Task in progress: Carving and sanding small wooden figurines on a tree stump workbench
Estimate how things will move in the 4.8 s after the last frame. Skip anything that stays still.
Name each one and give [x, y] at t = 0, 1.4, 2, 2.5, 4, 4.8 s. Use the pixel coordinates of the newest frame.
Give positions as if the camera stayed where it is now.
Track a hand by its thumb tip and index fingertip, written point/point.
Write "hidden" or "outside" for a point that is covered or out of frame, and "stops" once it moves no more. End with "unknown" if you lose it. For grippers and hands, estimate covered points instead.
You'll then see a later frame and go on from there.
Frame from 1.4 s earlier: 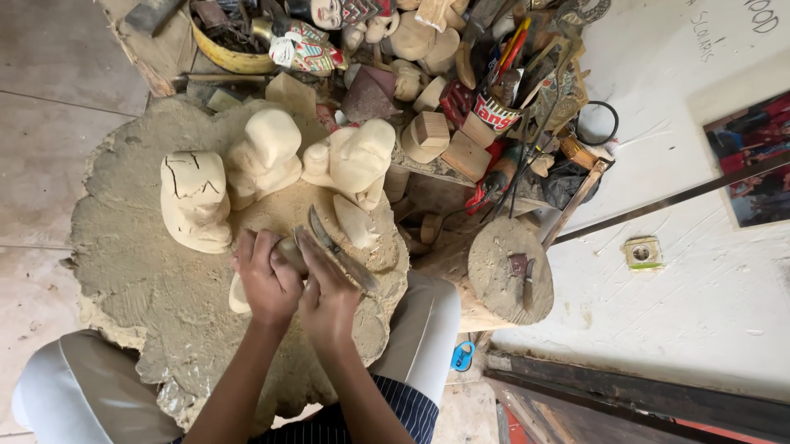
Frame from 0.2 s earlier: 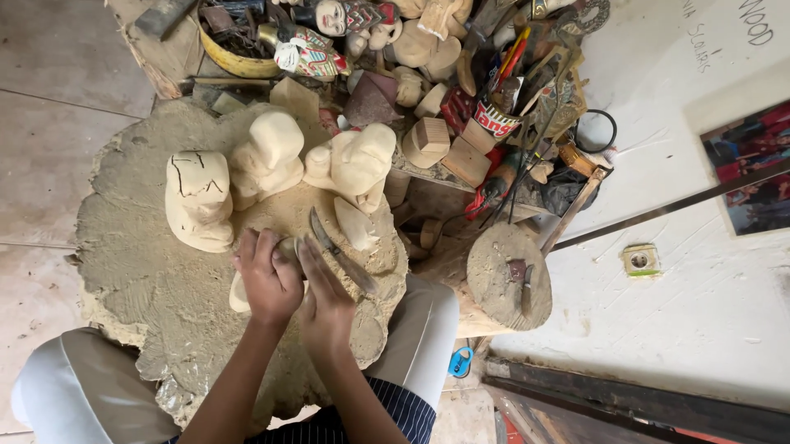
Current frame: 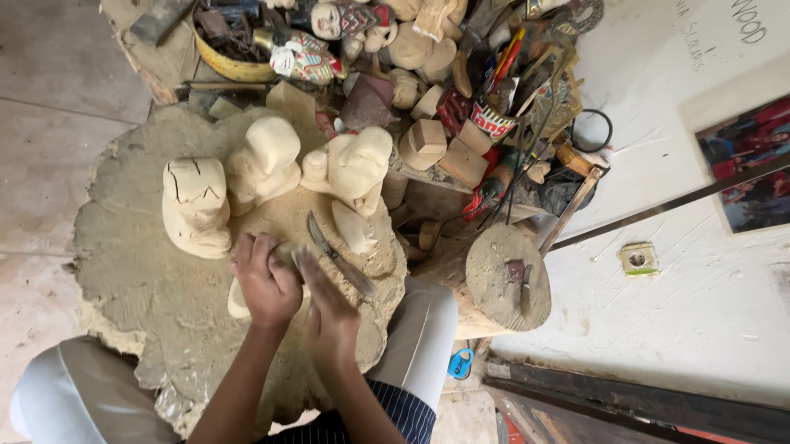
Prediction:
pale carved wooden figurine: [274, 271] [292, 271] [289, 281] [293, 276] [263, 281] [265, 282]
small piece of maroon sandpaper: [298, 257] [340, 295] [346, 295] [324, 265] [305, 264] [308, 260]
left hand: [276, 260]/[281, 249] [316, 269]/[304, 251] [271, 246]/[302, 237] [288, 242]/[285, 226] [283, 244]/[299, 247] [283, 245]/[299, 248]
right hand: [321, 284]/[302, 257] [352, 283]/[350, 269] [358, 285]/[356, 273] [331, 271]/[325, 250] [322, 290]/[309, 257] [322, 277]/[308, 250]

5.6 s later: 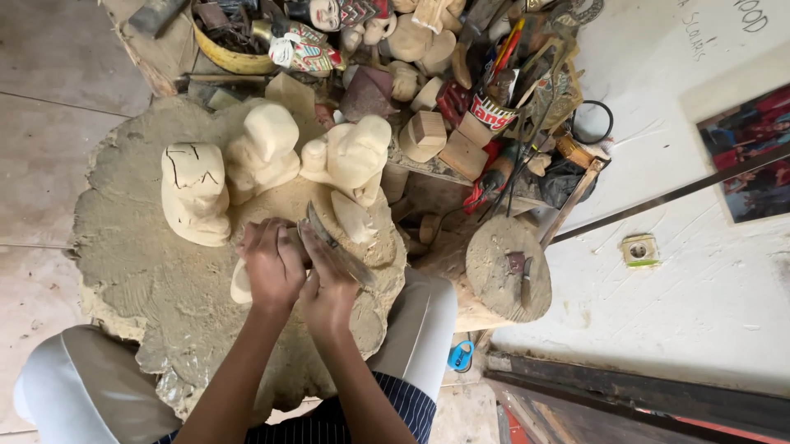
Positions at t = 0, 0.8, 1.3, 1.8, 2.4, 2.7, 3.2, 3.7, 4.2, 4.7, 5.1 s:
pale carved wooden figurine: [264, 269] [261, 266] [287, 249] [294, 263] [297, 273] [297, 273] [297, 263] [292, 260] [287, 282] [292, 296] [283, 286]
small piece of maroon sandpaper: [304, 241] [304, 246] [340, 272] [346, 277] [355, 269] [351, 272] [335, 248] [317, 245] [323, 289] [333, 276] [310, 268]
left hand: [281, 230]/[295, 233] [278, 228]/[292, 230] [309, 245]/[298, 236] [295, 203]/[290, 225] [367, 259]/[354, 243] [345, 232]/[346, 227] [290, 197]/[288, 180] [287, 195]/[277, 177] [326, 217]/[330, 180] [344, 234]/[332, 242] [305, 232]/[314, 222]
right hand: [321, 257]/[302, 227] [326, 271]/[305, 241] [354, 262]/[349, 250] [360, 265]/[356, 255] [371, 262]/[368, 253] [368, 267]/[363, 255] [341, 252]/[334, 233] [321, 238]/[309, 222] [331, 301]/[324, 278] [342, 289]/[343, 267] [315, 283]/[315, 257]

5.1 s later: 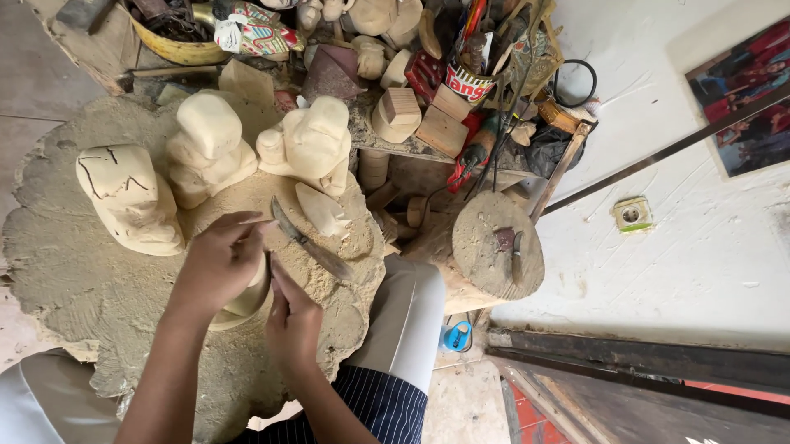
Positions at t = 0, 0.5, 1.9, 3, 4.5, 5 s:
pale carved wooden figurine: [242, 294] [227, 280] [212, 275] [212, 273] [213, 266] [218, 282]
small piece of maroon sandpaper: [270, 271] [260, 272] [229, 293] [244, 271] [233, 263] [249, 299]
left hand: [258, 233]/[271, 221] [212, 222]/[231, 214] [147, 227]/[186, 241] [146, 234]/[184, 238] [150, 261]/[175, 252] [158, 321]/[187, 315]
right hand: [277, 286]/[275, 258] [269, 284]/[262, 258] [260, 318]/[234, 295] [261, 295]/[246, 276] [267, 291]/[238, 265] [272, 325]/[245, 301]

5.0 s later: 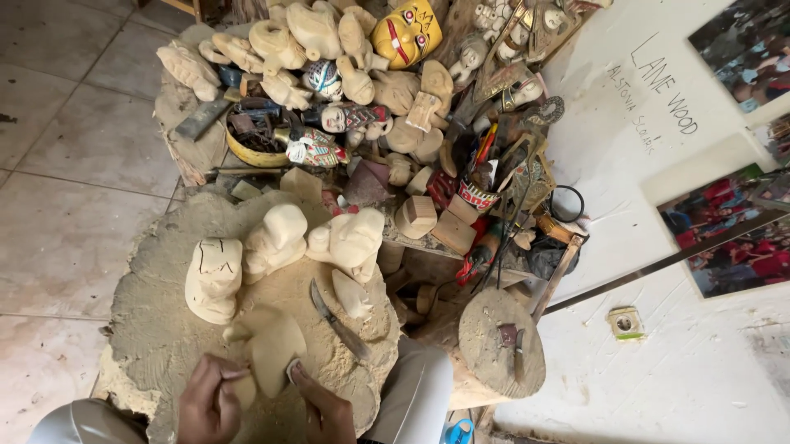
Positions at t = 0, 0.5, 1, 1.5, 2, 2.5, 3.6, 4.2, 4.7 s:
pale carved wooden figurine: [269, 353] [271, 364] [264, 343] [276, 333] [278, 324] [275, 326] [278, 325] [269, 325] [267, 329]
small piece of maroon sandpaper: [294, 370] [320, 378] [296, 323] [308, 322] [301, 304] [297, 303] [303, 305] hidden hidden
left hand: [223, 381]/[243, 379] [239, 394]/[261, 381] [238, 347]/[249, 343] [248, 327]/[255, 323] [258, 315]/[274, 286] [254, 315]/[272, 290] [250, 315]/[268, 290] stops
right hand: [308, 395]/[292, 371] [324, 379]/[317, 361] [299, 347]/[295, 322] [300, 322]/[301, 307] [301, 315]/[296, 296] [298, 310]/[292, 291] [310, 304]/[298, 299] [287, 307]/[276, 293] [284, 329]/[283, 301]

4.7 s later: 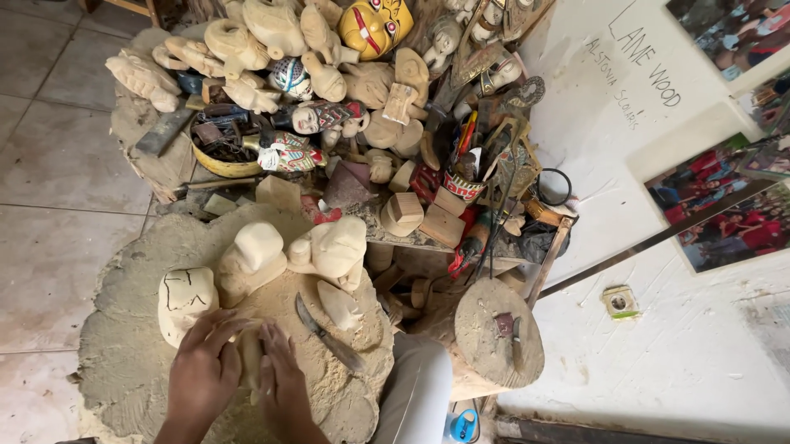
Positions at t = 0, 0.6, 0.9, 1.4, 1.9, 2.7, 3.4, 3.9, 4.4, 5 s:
pale carved wooden figurine: [249, 355] [260, 354] [247, 357] [248, 359] [252, 355] [246, 354] [265, 352] [254, 354] [245, 357] [233, 358]
small piece of maroon sandpaper: hidden [289, 327] [264, 334] [269, 334] [274, 334] [265, 325] [282, 320] [275, 322] [257, 330] [246, 348]
left hand: [228, 340]/[245, 320] [228, 341]/[249, 310] [221, 342]/[237, 320] [224, 344]/[241, 325] [222, 340]/[232, 314] [223, 344]/[243, 320] [234, 343]/[249, 313] [220, 344]/[231, 320] [215, 350]/[231, 324] [207, 352]/[219, 335]
right hand: [265, 357]/[263, 325] [293, 330]/[287, 316] [267, 346]/[256, 324] [268, 351]/[258, 326] [282, 346]/[275, 321] [271, 344]/[259, 320] [287, 325]/[279, 308] [283, 325]/[268, 318] [255, 334]/[252, 319] [256, 365]/[244, 338]

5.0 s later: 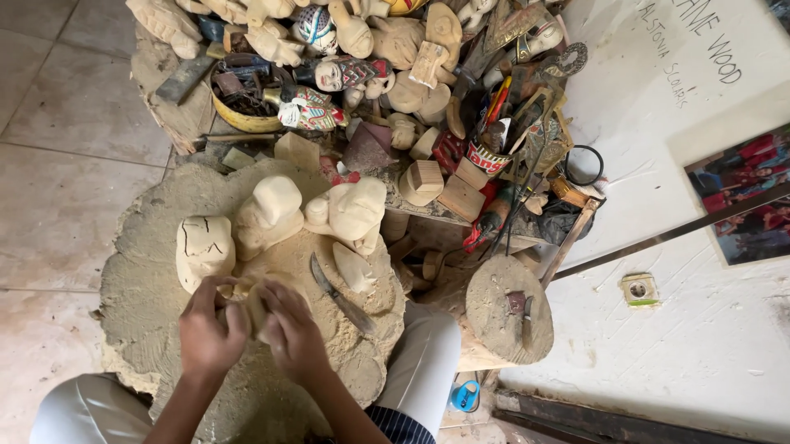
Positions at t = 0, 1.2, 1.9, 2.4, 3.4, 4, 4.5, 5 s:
pale carved wooden figurine: [248, 310] [263, 306] [277, 306] [279, 306] [265, 311] [276, 307] [277, 307] [267, 318]
small piece of maroon sandpaper: [262, 300] hidden [296, 282] [298, 281] hidden hidden hidden [314, 287]
left hand: [224, 302]/[235, 286] [244, 286]/[252, 279] [251, 284]/[253, 278] [259, 286]/[260, 277] [245, 289]/[253, 286] [248, 288]/[257, 282] [246, 291]/[254, 289] [235, 320]/[247, 329]
right hand: [271, 317]/[260, 290] [290, 284]/[259, 289] [308, 289]/[298, 274] [307, 288]/[298, 274] [288, 296]/[272, 281] [305, 310]/[290, 297] [307, 293]/[305, 280] [294, 339]/[282, 305]

